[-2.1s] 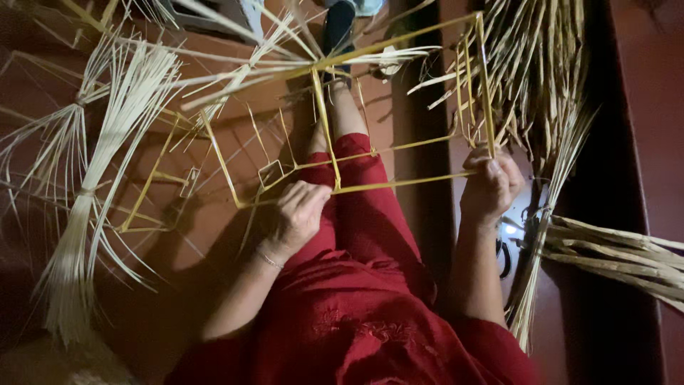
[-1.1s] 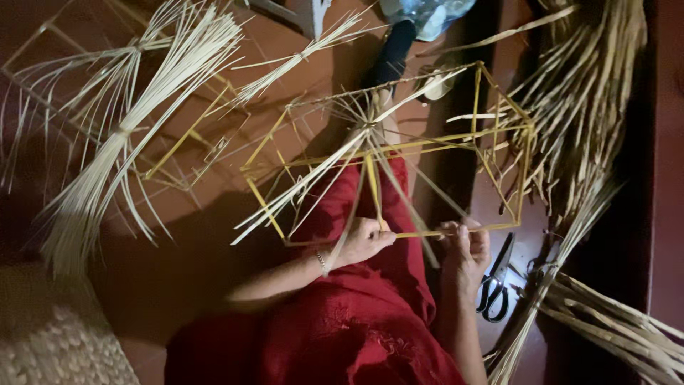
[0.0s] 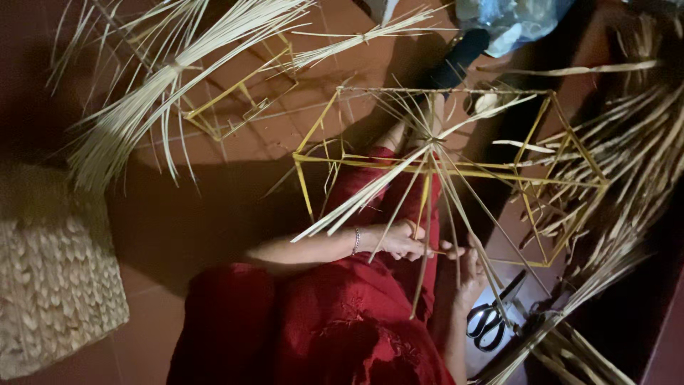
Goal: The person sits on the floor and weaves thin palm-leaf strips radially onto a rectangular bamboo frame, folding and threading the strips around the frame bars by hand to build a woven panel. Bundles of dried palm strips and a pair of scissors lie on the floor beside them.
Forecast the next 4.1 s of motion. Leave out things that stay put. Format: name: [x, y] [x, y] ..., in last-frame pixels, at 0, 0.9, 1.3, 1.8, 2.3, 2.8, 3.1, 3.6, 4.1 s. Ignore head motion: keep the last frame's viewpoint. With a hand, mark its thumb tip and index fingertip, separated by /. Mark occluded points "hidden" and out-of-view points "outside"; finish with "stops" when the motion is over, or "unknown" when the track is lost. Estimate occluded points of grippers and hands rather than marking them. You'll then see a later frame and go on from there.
yellow box frame with a wrapped edge and radiating strips: [444, 171] [434, 167] [426, 177] [421, 188] [412, 184] [438, 168] [443, 161] [437, 139] [413, 82]
left hand: [431, 255]/[419, 257] [424, 252]/[417, 254] [416, 258]/[405, 257] [389, 266]/[379, 265] [381, 263]/[372, 265] [396, 244]/[389, 232] [400, 238]/[390, 231] [408, 225]/[402, 217] [393, 182]/[390, 164]
right hand: [473, 250]/[469, 235] [475, 251]/[467, 239] [469, 253]/[474, 249] [523, 274]/[506, 267] [526, 268]/[522, 258] [529, 261]/[530, 249] [537, 257]/[548, 247] [547, 251]/[533, 243] [560, 203]/[576, 206]

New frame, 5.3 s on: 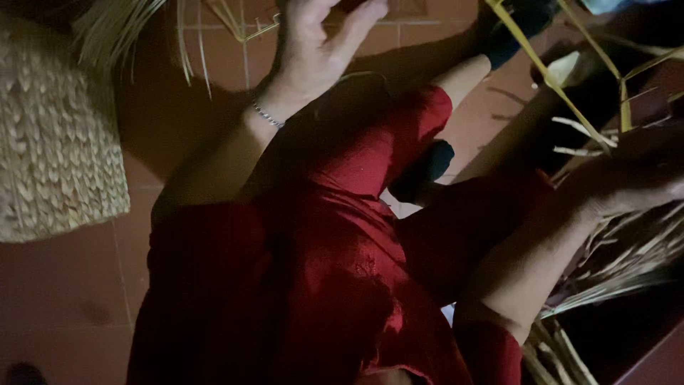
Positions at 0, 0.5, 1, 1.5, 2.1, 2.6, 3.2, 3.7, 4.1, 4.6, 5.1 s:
yellow box frame with a wrapped edge and radiating strips: [577, 59] [614, 104] outside outside outside outside outside outside outside outside outside
left hand: [374, 13]/[376, 2] [436, 65]/[447, 61] [612, 83]/[632, 58] [570, 0]/[571, 8] outside outside outside outside outside outside [534, 51]/[554, 31]
right hand: outside/[672, 139] outside/[664, 163] [585, 99]/[586, 90] [558, 71]/[576, 52] [614, 89]/[584, 84] [577, 76]/[543, 83] [519, 71]/[496, 83] [521, 72]/[499, 82] [580, 76]/[546, 80] [603, 73]/[566, 78] [649, 97]/[612, 91]

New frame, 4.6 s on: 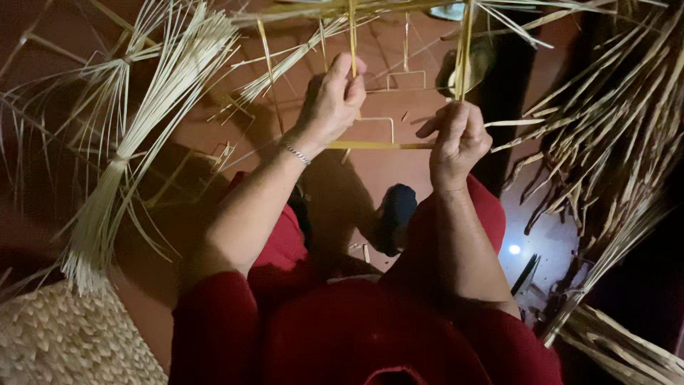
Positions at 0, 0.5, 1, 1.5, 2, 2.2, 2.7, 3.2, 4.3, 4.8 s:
yellow box frame with a wrapped edge and radiating strips: [363, 59] [408, 51] [394, 60] [389, 55] [364, 63] [363, 61] [370, 61] [383, 54] [400, 43] [358, 59]
left hand: [361, 79]/[359, 68] [399, 121]/[400, 106] [396, 130]/[395, 132] [398, 129]/[401, 118] [394, 144]/[397, 142] [398, 140]/[396, 139] [407, 142]/[404, 133] [408, 130]/[416, 106] [352, 111]/[357, 103] [336, 28]/[357, 28]
right hand: [462, 107]/[442, 116] [514, 98]/[485, 104] [500, 99]/[474, 108] [504, 95]/[459, 106] [488, 99]/[442, 106] [454, 96]/[431, 102] [466, 92]/[443, 102] [493, 84]/[470, 102] [507, 95]/[479, 110] [458, 116]/[440, 130]

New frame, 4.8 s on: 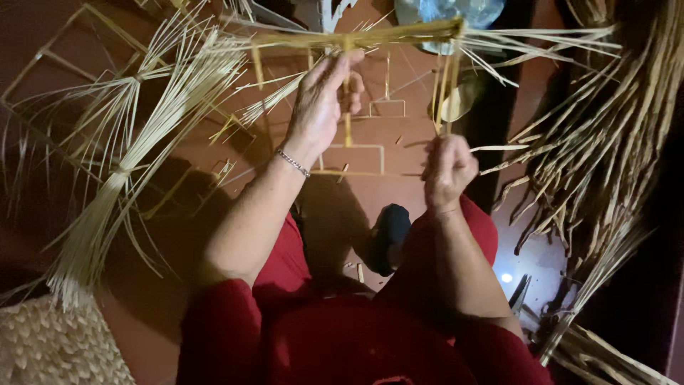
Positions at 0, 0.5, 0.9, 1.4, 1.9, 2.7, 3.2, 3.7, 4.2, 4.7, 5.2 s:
yellow box frame with a wrapped edge and radiating strips: [358, 86] [364, 84] [350, 72] [389, 95] [385, 96] [389, 99] [407, 108] [397, 105] [372, 85] [378, 87] [400, 61]
left hand: [339, 58]/[357, 59] [317, 50]/[323, 70] [297, 64]/[286, 91] [290, 76]/[274, 101] [286, 77]/[271, 101] [290, 83]/[273, 103] [307, 85]/[291, 107] [304, 80]/[294, 103] [242, 53]/[241, 80] [229, 32]/[277, 49] [332, 103]/[326, 89]
right hand: [449, 140]/[432, 152] [394, 174]/[391, 180] [437, 131]/[435, 122] [484, 111]/[465, 105] [471, 117]/[465, 116] [477, 117]/[488, 113] [498, 120]/[485, 122] [492, 113]/[471, 121] [431, 120]/[431, 125] [445, 112]/[433, 120] [458, 98]/[444, 98]

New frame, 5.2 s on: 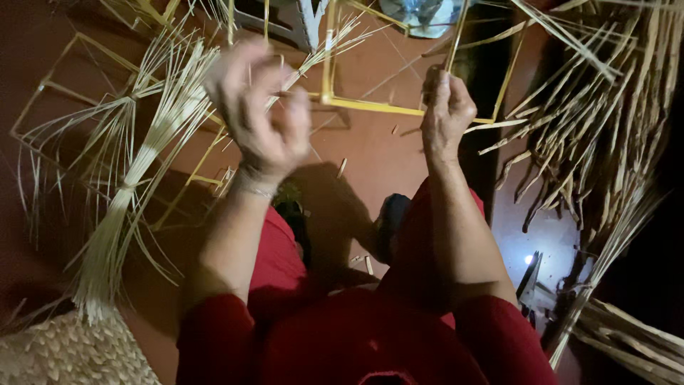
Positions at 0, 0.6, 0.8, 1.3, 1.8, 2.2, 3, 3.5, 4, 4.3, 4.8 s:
yellow box frame with a wrapped edge and radiating strips: [379, 43] [386, 67] [385, 67] [376, 64] [355, 54] [308, 61] [314, 44] [361, 13] [322, 17] [248, 25] [48, 167]
left hand: [306, 91]/[297, 77] [370, 132]/[365, 130] [377, 132]/[366, 131] [372, 124]/[370, 122] [374, 72]/[368, 54] [338, 49]/[344, 47] [306, 38]/[312, 33] [337, 81]/[321, 89] [336, 115]/[330, 129] [296, 92]/[291, 108] [118, 125]/[125, 131]
right hand: [443, 73]/[430, 76] [403, 81]/[403, 91] [395, 86]/[396, 96] [389, 85]/[386, 94] [370, 97]/[375, 97] [370, 98]/[372, 84] [468, 67]/[447, 84] [491, 59]/[468, 79] [486, 56]/[464, 63] [456, 35]/[446, 17] [440, 62]/[439, 60]

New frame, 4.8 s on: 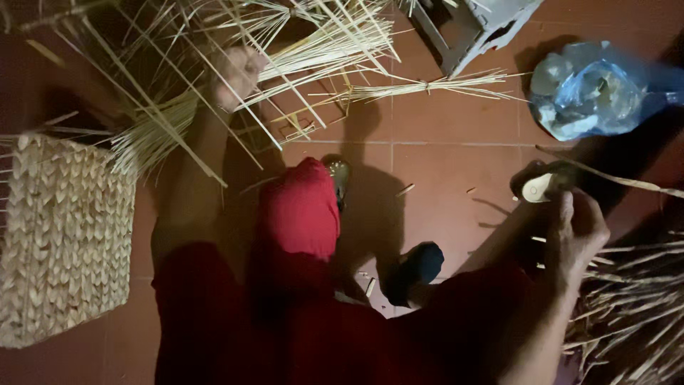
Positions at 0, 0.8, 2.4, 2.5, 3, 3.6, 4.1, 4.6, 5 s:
yellow box frame with a wrapped edge and radiating strips: [203, 53] [222, 52] [239, 11] stops
yellow box frame with a tied fan of strips: hidden hidden hidden hidden hidden [514, 9] [577, 178] [585, 168] [563, 163]
right hand: [567, 194]/[565, 190] [525, 195]/[526, 191] [492, 275]/[495, 269] [490, 282]/[493, 275] [492, 275]/[492, 266] [582, 251]/[589, 240] [643, 298]/[610, 272] [672, 296]/[629, 278] [637, 277]/[595, 264]

